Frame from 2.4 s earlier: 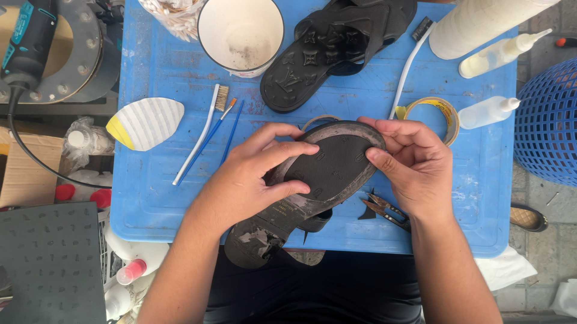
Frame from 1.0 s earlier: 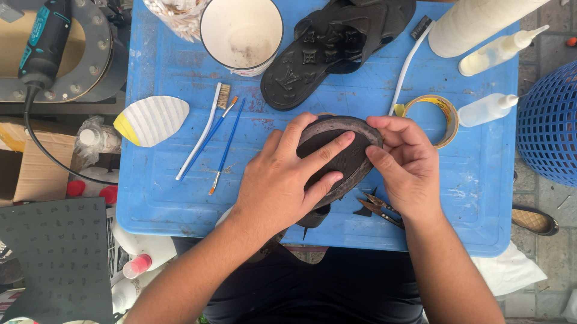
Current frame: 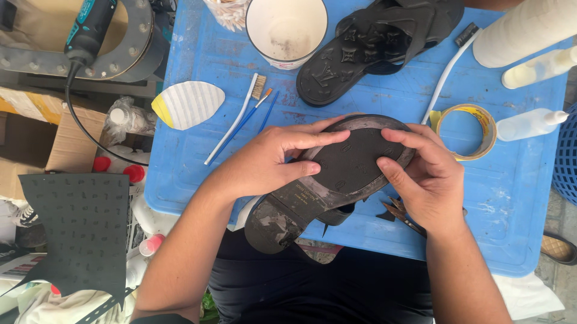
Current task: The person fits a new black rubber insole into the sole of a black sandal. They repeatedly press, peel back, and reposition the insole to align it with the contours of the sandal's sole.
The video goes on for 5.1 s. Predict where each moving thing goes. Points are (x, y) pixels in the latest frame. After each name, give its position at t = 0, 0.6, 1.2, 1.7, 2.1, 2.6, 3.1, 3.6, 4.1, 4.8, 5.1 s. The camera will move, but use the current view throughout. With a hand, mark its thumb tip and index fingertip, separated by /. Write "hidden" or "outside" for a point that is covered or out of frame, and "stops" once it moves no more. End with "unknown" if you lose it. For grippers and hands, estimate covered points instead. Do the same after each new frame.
black oval rubber insole piece: (352, 160) (353, 156) (352, 159) (352, 157) (352, 157) (353, 155) (353, 158) (325, 194) (330, 224) (340, 242) (343, 249)
small black thread snips: (402, 215) (402, 215) (402, 215) (402, 215) (402, 215) (402, 215) (402, 215) (402, 215) (409, 213) (415, 241) (396, 252)
left hand: (316, 174)/(350, 133) (314, 164)/(332, 135) (309, 176)/(336, 147) (311, 166)/(340, 141) (322, 176)/(339, 142) (354, 196)/(324, 136) (348, 191)/(327, 153) (336, 187)/(339, 170) (356, 213)/(361, 201) (368, 231)/(369, 218) (373, 241)/(374, 226)
right hand: (379, 164)/(385, 133) (355, 183)/(374, 126) (355, 188)/(370, 132) (366, 171)/(371, 133) (376, 165)/(375, 135) (377, 163)/(392, 118) (354, 183)/(387, 132) (406, 223)/(415, 205) (403, 221)/(411, 214) (408, 245)/(419, 216) (400, 247)/(378, 219)

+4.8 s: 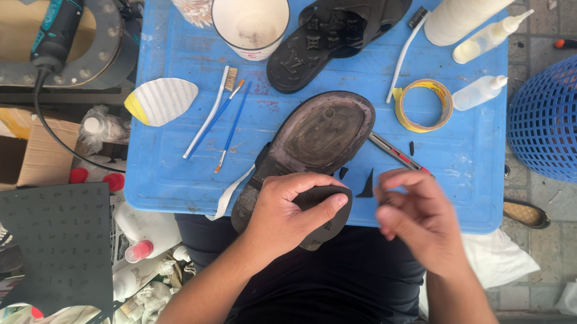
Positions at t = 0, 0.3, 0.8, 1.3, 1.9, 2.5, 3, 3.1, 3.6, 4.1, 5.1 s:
black oval rubber insole piece: (317, 214) (320, 220) (320, 223) (321, 225) (320, 222) (323, 223) (322, 218) (316, 211) (318, 210) (322, 225) (312, 156)
small black thread snips: (389, 209) (372, 220) (367, 222) (367, 224) (368, 224) (367, 226) (376, 215) (385, 189) (378, 207) (366, 223) (375, 177)
left hand: (343, 200)/(343, 189) (347, 209)/(348, 195) (347, 209)/(347, 197) (349, 211)/(349, 200) (345, 209)/(346, 197) (350, 210)/(348, 196) (344, 203)/(345, 193) (327, 188)/(329, 175) (335, 196)/(336, 179) (344, 211)/(340, 195) (286, 155)/(287, 135)
right hand: (384, 214)/(391, 186) (375, 214)/(354, 192) (370, 215)/(352, 198) (368, 217)/(353, 202) (369, 216)/(353, 198) (368, 217)/(356, 199) (374, 202)/(366, 181) (371, 189)/(375, 168) (383, 200)/(368, 180) (366, 210)/(353, 199) (376, 172)/(371, 150)

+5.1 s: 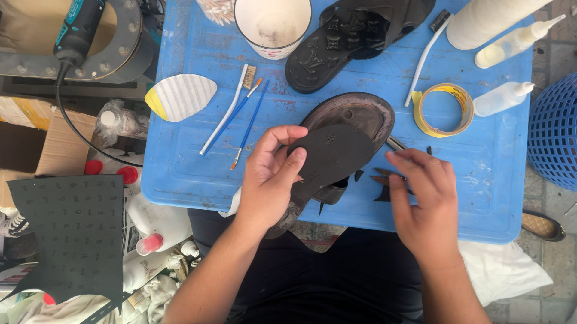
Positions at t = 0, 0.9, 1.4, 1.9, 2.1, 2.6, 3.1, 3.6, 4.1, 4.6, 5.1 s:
black sandal with worn, recessed sole: (323, 164) (310, 162) (316, 160) (326, 159) (325, 159) (325, 160) (323, 161) stops
black oval rubber insole piece: (329, 156) (342, 136) (346, 134) (348, 134) (348, 135) (348, 135) (347, 138) (347, 142) (348, 142) (344, 140) (342, 141)
left hand: (303, 153)/(306, 134) (315, 143)/(309, 117) (311, 149)/(323, 122) (332, 163)/(340, 120) (326, 157)/(343, 117) (327, 166)/(341, 120) (324, 169)/(351, 111) (322, 170)/(359, 112) (325, 168)/(365, 111) (318, 172)/(354, 112) (318, 175)/(354, 114)
right hand: (393, 175)/(390, 153) (350, 135)/(355, 103) (385, 117)/(381, 101) (360, 141)/(369, 105) (362, 139)/(370, 105) (360, 140)/(371, 104) (360, 144)/(367, 108) (360, 149)/(368, 114) (386, 127)/(381, 120) (366, 148)/(373, 115) (381, 130)/(379, 121)

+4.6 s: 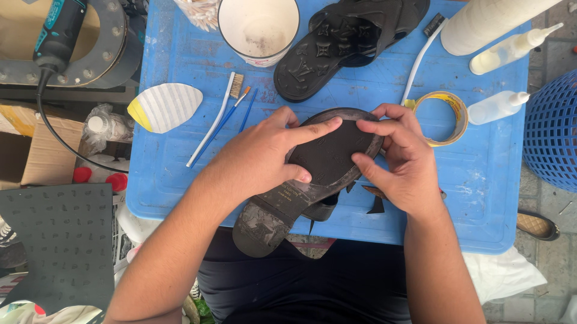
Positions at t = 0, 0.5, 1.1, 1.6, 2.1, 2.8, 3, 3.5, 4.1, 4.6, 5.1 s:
black oval rubber insole piece: (331, 153) (330, 154) (331, 158) (334, 158) (333, 158) (340, 155) (337, 155) (340, 153) (327, 165) (334, 210) (344, 233)
small black thread snips: (377, 191) (377, 191) (377, 191) (377, 191) (377, 191) (377, 191) (377, 191) (377, 191) (377, 191) (405, 205) (386, 228)
left hand: (306, 185)/(341, 125) (306, 190)/(340, 127) (305, 192)/(328, 131) (310, 181)/(316, 137) (322, 180)/(311, 144) (348, 181)/(346, 129) (361, 178)/(350, 119) (360, 183)/(360, 128) (356, 161)/(344, 127) (361, 203)/(360, 189) (377, 224)/(375, 208)
right hand: (354, 160)/(360, 127) (369, 141)/(367, 133) (396, 143)/(386, 111) (377, 142)/(389, 115) (379, 142)/(390, 119) (379, 142)/(392, 116) (391, 143)/(393, 114) (385, 147)/(394, 116) (388, 185)/(395, 170) (392, 208)/(395, 194) (402, 224)/(373, 202)

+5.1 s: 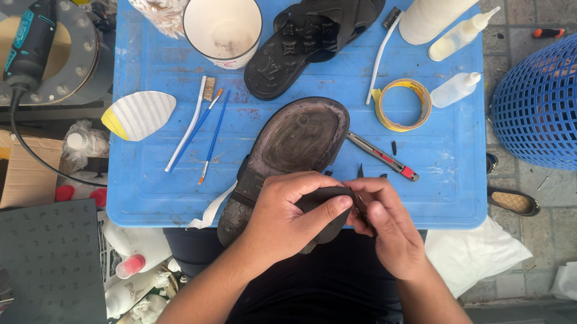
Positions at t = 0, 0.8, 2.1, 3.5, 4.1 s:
right hand: (377, 203)/(350, 186) (368, 202)/(349, 187) stops

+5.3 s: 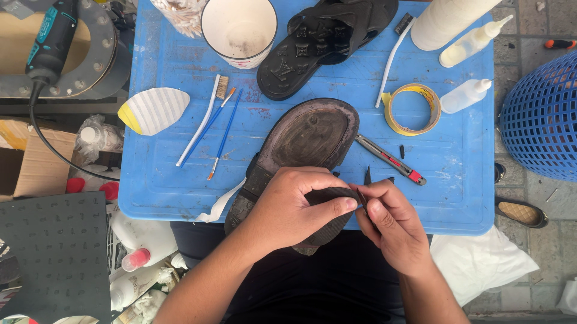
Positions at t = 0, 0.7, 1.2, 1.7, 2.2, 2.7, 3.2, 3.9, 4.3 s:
black oval rubber insole piece: (325, 215) (325, 217) (325, 218) (324, 220) (326, 220) (326, 220) (328, 221) (318, 142) (320, 140)
small black thread snips: (368, 212) (365, 212) (363, 209) (363, 205) (371, 219) (371, 220) (373, 217) (390, 190) (389, 187)
left hand: (355, 207)/(354, 194) (356, 205)/(355, 194) (355, 206)/(355, 195) (354, 212)/(353, 205) (353, 225)/(353, 212) (353, 228)/(353, 214) (356, 222)/(355, 213) (343, 137)/(331, 109) (344, 137)/(333, 110)
right hand: (375, 204)/(353, 195) (375, 204)/(356, 192) (371, 205)/(357, 198) (370, 206)/(357, 198) (362, 224)/(356, 209) (360, 226)/(361, 211) (368, 220)/(361, 209) (383, 201)/(387, 175) (379, 185)/(380, 165)

